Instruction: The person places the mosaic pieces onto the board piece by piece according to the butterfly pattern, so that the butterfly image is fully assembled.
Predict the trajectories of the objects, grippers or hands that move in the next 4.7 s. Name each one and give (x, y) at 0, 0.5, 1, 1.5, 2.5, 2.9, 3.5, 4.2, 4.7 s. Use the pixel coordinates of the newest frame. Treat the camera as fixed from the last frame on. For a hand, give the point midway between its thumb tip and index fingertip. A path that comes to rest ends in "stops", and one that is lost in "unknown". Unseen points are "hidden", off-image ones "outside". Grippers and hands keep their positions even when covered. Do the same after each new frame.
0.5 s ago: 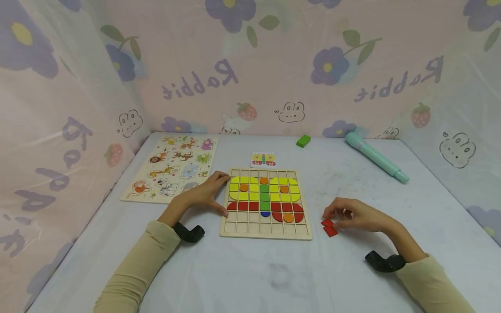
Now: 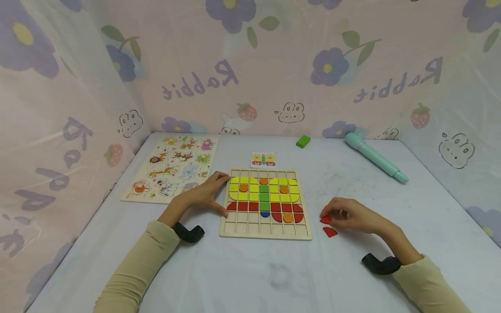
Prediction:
red quarter-circle mosaic piece: (326, 220) (327, 214) (285, 214) (255, 217) stops
orange round mosaic piece: (330, 206) (330, 206) (330, 206) (330, 206) (330, 205) (330, 205) (280, 208) (242, 216) (242, 217)
right hand: (329, 221) (329, 217) (284, 216) (255, 220) (296, 205) (328, 207) (281, 210) (240, 219) (265, 211)

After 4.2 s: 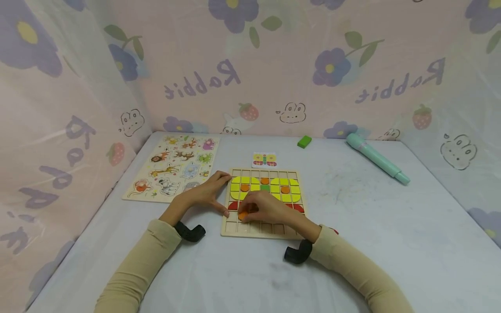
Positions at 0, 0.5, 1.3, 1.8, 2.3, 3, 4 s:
red quarter-circle mosaic piece: (335, 231) (334, 232) (332, 233) (332, 224) (327, 225) (244, 215) (232, 215)
right hand: (241, 219) (266, 211) (335, 236) (332, 228) (329, 227) (246, 217) (231, 217)

